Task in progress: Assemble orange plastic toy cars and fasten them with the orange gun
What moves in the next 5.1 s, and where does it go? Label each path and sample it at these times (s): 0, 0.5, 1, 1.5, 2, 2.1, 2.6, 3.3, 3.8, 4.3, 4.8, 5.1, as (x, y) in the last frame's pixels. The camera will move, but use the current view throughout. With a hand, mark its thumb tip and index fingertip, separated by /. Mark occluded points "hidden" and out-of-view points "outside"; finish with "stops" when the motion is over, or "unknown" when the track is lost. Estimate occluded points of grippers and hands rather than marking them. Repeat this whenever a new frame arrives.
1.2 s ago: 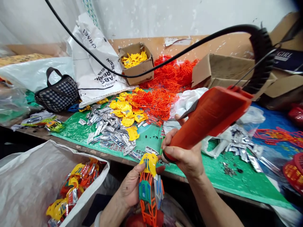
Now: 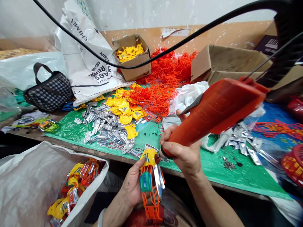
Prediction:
orange electric screwdriver gun: (215, 113) (214, 115) (234, 110) (220, 120) (211, 123) (210, 123) (212, 128) (207, 135) (198, 115) (196, 118) (194, 120) (199, 116)
orange toy car with yellow hood and teal roof: (150, 183) (150, 183) (155, 185) (157, 188) (156, 187) (156, 186) (157, 188) (157, 190) (155, 187) stops
left hand: (149, 157)/(155, 158) (149, 157)/(155, 159) (156, 163)/(157, 162) (157, 164)/(159, 164) (158, 164)/(160, 164) (158, 164)/(160, 164) (159, 165)/(161, 165) (160, 167)/(161, 167) (156, 166)/(159, 169) stops
right hand: (163, 142)/(166, 140) (163, 142)/(167, 139) (169, 141)/(174, 138) (159, 149)/(164, 145) (154, 150)/(159, 146) (154, 151)/(159, 148) (155, 154)/(159, 151) (156, 155)/(161, 152) (165, 136)/(168, 134) (162, 139)/(165, 136) (161, 139)/(164, 136) (164, 136)/(167, 134)

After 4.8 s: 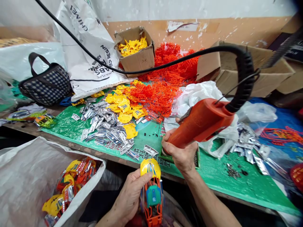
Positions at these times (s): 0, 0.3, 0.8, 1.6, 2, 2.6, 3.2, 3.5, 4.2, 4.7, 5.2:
orange electric screwdriver gun: (200, 124) (207, 120) (222, 137) (223, 148) (225, 150) (224, 152) (251, 136) (228, 126) (216, 129) (213, 130) (236, 121)
orange toy car with yellow hood and teal roof: (152, 193) (153, 193) (152, 194) (152, 194) (152, 194) (153, 194) (152, 197) (156, 194) (155, 184) (153, 184) (153, 185)
left hand: (154, 172)/(157, 174) (155, 171)/(158, 174) (154, 172)/(156, 171) (155, 171)/(156, 169) (155, 172)/(156, 169) (155, 171)/(155, 171) (157, 174)/(160, 176) (158, 174)/(163, 174) (153, 168)/(157, 170) (151, 165)/(153, 165) (151, 164)/(152, 167)
right hand: (162, 143)/(165, 140) (165, 140)/(169, 137) (159, 161)/(165, 158) (158, 167)/(163, 161) (158, 168)/(163, 161) (158, 169)/(163, 165) (175, 155)/(183, 149) (177, 145)/(182, 141) (170, 147)/(173, 144) (170, 146)/(173, 145) (174, 143)/(179, 139)

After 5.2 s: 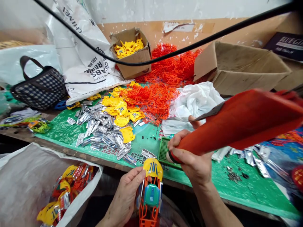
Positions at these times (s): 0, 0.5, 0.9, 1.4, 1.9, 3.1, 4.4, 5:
orange electric screwdriver gun: (237, 126) (220, 139) (219, 139) (215, 149) (172, 151) (198, 99) (227, 105) (219, 75)
orange toy car with yellow hood and teal roof: (151, 192) (151, 197) (150, 198) (149, 200) (138, 202) hidden hidden hidden
left hand: (149, 169)/(150, 172) (148, 170)/(149, 174) (148, 171)/(150, 174) (148, 173)/(150, 176) (138, 179)/(138, 184) (117, 181)/(124, 176) (153, 123)/(154, 120) (159, 120)/(155, 117)
right hand: (172, 149)/(177, 144) (154, 166)/(167, 148) (151, 168)/(157, 161) (149, 171)/(156, 166) (127, 179)/(153, 128) (149, 126)/(160, 123) (201, 116)/(209, 112) (202, 130)/(205, 118)

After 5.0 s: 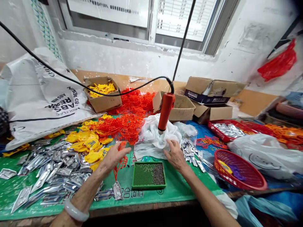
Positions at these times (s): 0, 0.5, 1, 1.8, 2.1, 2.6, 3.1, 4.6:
orange plastic car frame: (121, 158) (139, 140) (138, 137) (129, 182) (122, 186) (130, 192) (118, 199) (117, 204)
teal plastic car roof piece: hidden hidden hidden hidden hidden hidden (129, 183) (122, 203)
small white plastic bag of teal parts: (156, 136) (159, 122) (153, 121) (152, 129) stops
left hand: (131, 148)/(128, 146) (146, 139)/(146, 134) (146, 134)/(144, 131) (126, 169)/(125, 168) (116, 176)/(115, 174) (133, 208)/(139, 195) (113, 193)/(116, 189) (117, 195)/(119, 186)
right hand: (165, 149)/(165, 140) (148, 131)/(148, 126) (148, 132)/(149, 126) (155, 148)/(156, 147) (166, 140)/(165, 142) (140, 174)/(135, 171) (131, 190)/(128, 187) (128, 208)/(122, 187)

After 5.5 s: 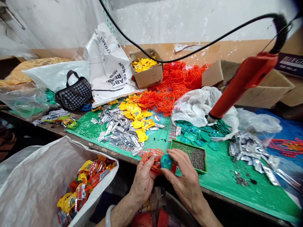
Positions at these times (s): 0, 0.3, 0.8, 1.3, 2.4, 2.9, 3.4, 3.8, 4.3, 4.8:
orange electric screwdriver gun: (240, 85) (240, 85) (240, 85) (240, 85) (209, 105) (219, 118) (220, 118) (217, 118) (217, 119) (221, 133)
orange plastic car frame: (156, 161) (157, 161) (156, 162) (155, 164) (160, 174) (165, 174) (169, 172) stops
teal plastic car roof piece: (166, 162) (161, 164) (161, 164) (158, 165) (161, 171) (166, 171) (169, 169) stops
left hand: (155, 156)/(156, 152) (156, 157)/(156, 153) (156, 159)/(155, 155) (162, 165)/(158, 159) (165, 170)/(162, 165) (169, 170)/(168, 167) (173, 168)/(171, 166) (172, 167)/(171, 165) (172, 166)/(170, 163) (174, 169)/(172, 164)
right hand: (164, 167)/(166, 154) (160, 168)/(161, 155) (159, 170)/(160, 157) (164, 170)/(166, 155) (187, 122)/(191, 113) (189, 128)/(195, 127) (191, 127)/(196, 127) (190, 127)/(195, 128) (190, 127)/(195, 126) (200, 139)/(208, 121)

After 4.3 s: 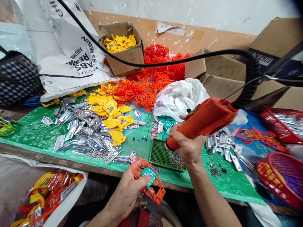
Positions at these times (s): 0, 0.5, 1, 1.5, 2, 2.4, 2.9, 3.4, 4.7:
orange electric screwdriver gun: (203, 121) (216, 152) (212, 159) (218, 152) (224, 122) (209, 123) (208, 123) (234, 126) (240, 163)
orange plastic car frame: (148, 180) (149, 180) (148, 180) (148, 182) (150, 182) (149, 181) (148, 180) (147, 178) (145, 175)
left hand: (152, 175)/(150, 170) (154, 178)/(152, 170) (155, 178)/(151, 172) (158, 180)/(155, 172) (154, 181)/(152, 176) (153, 180)/(151, 176) (153, 178)/(151, 172) (151, 174)/(149, 167) (152, 174)/(152, 167)
right hand: (172, 129)/(178, 128) (185, 154)/(195, 127) (171, 167)/(183, 135) (158, 175)/(165, 145) (181, 132)/(190, 121) (174, 132)/(179, 132) (173, 134)/(179, 133) (185, 138)/(195, 125) (182, 171)/(195, 141)

